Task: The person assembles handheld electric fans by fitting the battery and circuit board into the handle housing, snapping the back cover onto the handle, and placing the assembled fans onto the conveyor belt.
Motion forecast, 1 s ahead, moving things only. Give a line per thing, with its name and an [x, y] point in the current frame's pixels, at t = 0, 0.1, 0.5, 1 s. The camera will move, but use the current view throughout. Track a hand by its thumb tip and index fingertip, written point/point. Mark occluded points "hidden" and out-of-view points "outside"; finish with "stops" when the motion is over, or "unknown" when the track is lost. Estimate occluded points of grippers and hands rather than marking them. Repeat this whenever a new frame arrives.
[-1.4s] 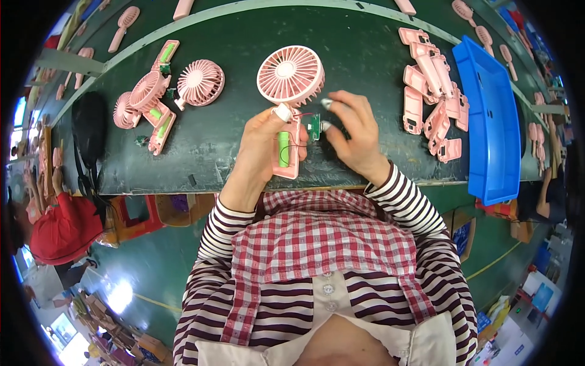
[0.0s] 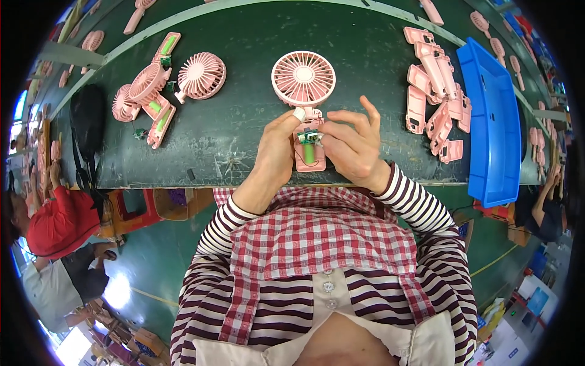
small green circuit board: [310, 138] [310, 137] [312, 126] [313, 122]
right hand: [327, 141]/[330, 139] [327, 140]/[329, 138] [329, 130]/[326, 121] [331, 123]/[326, 117]

